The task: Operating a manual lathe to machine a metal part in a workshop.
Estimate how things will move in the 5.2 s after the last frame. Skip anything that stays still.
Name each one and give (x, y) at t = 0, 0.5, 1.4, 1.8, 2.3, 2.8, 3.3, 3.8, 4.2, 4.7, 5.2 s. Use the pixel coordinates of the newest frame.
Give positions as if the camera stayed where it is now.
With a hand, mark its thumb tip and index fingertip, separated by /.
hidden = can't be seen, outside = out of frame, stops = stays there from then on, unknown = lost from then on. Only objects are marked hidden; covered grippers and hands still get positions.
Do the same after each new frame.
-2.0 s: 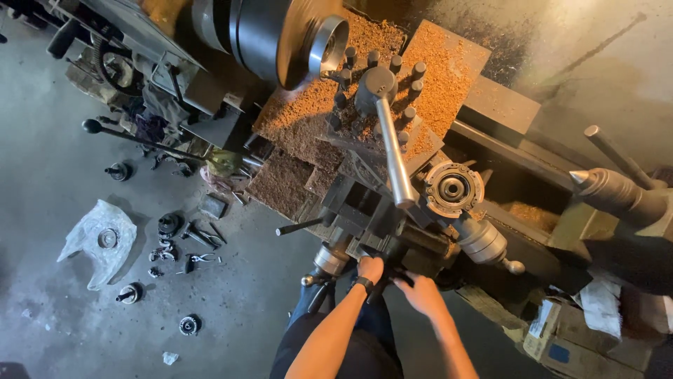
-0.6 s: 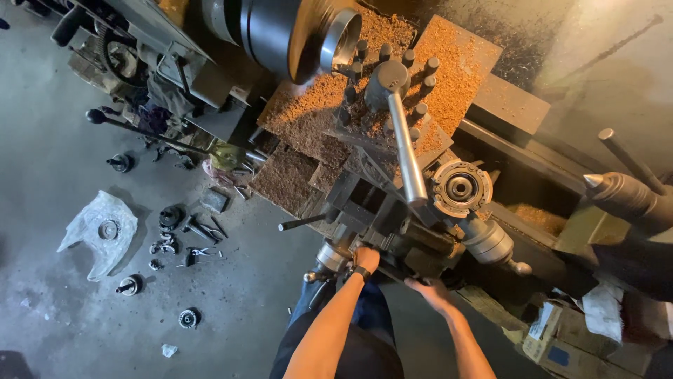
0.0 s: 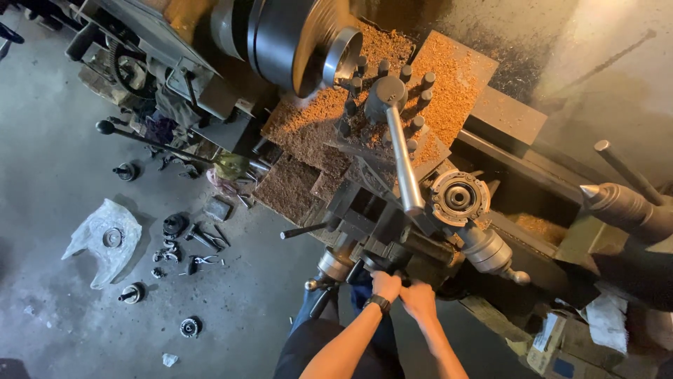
left hand: (399, 271)/(372, 274) (377, 262)/(374, 265) (389, 270)/(373, 267) (365, 274)/(365, 269) (331, 262)/(324, 253) (338, 278)/(337, 282) (340, 279)/(342, 280) (338, 278)/(338, 281) (345, 262)/(327, 239) (389, 285)/(383, 272) (394, 289)/(382, 281)
right hand: (396, 283)/(406, 284) (410, 291)/(429, 280) (398, 283)/(409, 281) (386, 278)/(408, 282) (374, 268)/(398, 280) (369, 261)/(386, 273) (368, 260)/(383, 268) (397, 264)/(414, 272) (420, 276)/(419, 290) (422, 280)/(422, 287) (421, 286)/(425, 277)

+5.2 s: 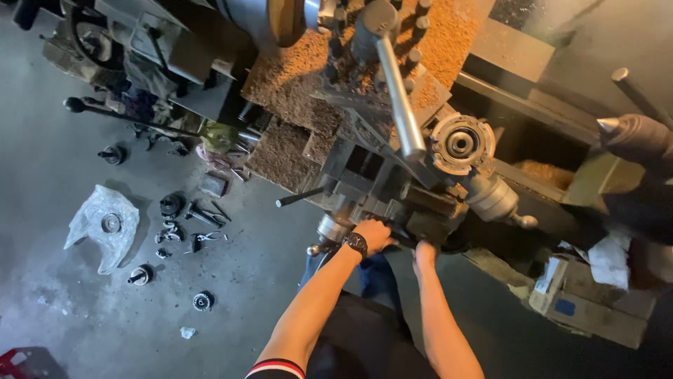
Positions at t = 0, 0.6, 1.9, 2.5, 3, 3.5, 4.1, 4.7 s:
left hand: (395, 243)/(383, 236) (400, 244)/(391, 237) (394, 242)/(380, 234) (401, 246)/(388, 234) (398, 245)/(392, 234) (405, 252)/(395, 244) (400, 247)/(391, 238) (403, 246)/(397, 240)
right hand: (423, 240)/(426, 230) (425, 233)/(424, 229) (425, 234)/(420, 231) (424, 235)/(422, 232) (412, 234)/(408, 233) (415, 236)/(408, 235) (425, 232)/(415, 233) (418, 235)/(415, 232)

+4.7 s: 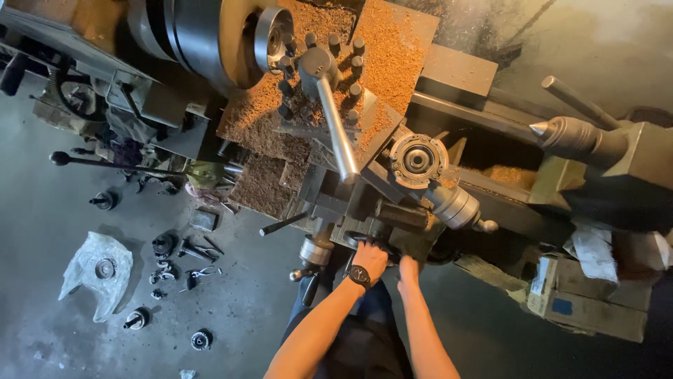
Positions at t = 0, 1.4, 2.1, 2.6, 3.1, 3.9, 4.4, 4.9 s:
left hand: (388, 262)/(382, 256) (380, 264)/(369, 258) (384, 262)/(380, 259) (390, 268)/(385, 265) (376, 263)/(369, 255) (384, 262)/(380, 260) (390, 267)/(388, 262) (385, 268)/(387, 254)

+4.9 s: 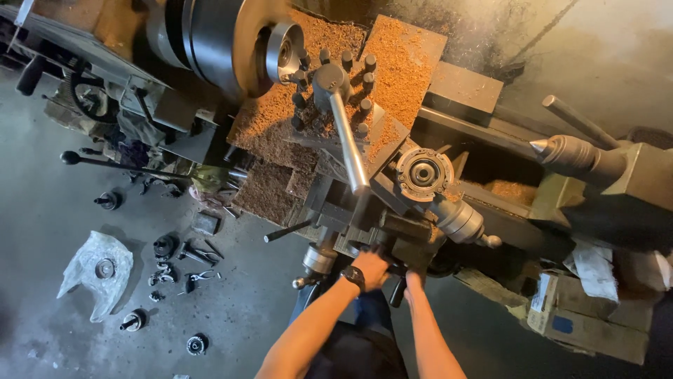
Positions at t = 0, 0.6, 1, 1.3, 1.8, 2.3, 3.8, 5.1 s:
left hand: (388, 275)/(391, 262) (386, 273)/(375, 268) (389, 275)/(380, 270) (388, 276)/(384, 266) (389, 275)/(382, 267) (386, 272)/(377, 265) (394, 277)/(390, 270) (387, 295)/(389, 275)

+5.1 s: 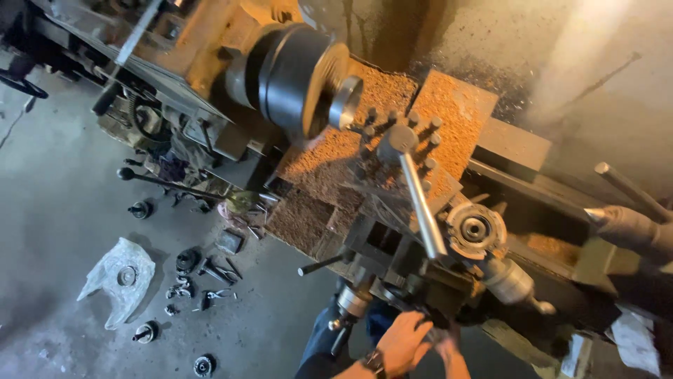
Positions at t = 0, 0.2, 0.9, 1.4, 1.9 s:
black carriage handwheel: (416, 311) (418, 310) (406, 303) stops
left hand: (423, 348)/(427, 326) (366, 323)/(361, 303) (356, 314)/(360, 313) (354, 312)/(355, 313) (352, 308)/(352, 308)
right hand: (448, 314)/(439, 309) (443, 320)/(437, 316) (403, 307)/(426, 314) (403, 302)/(420, 311) (440, 309)/(435, 306)

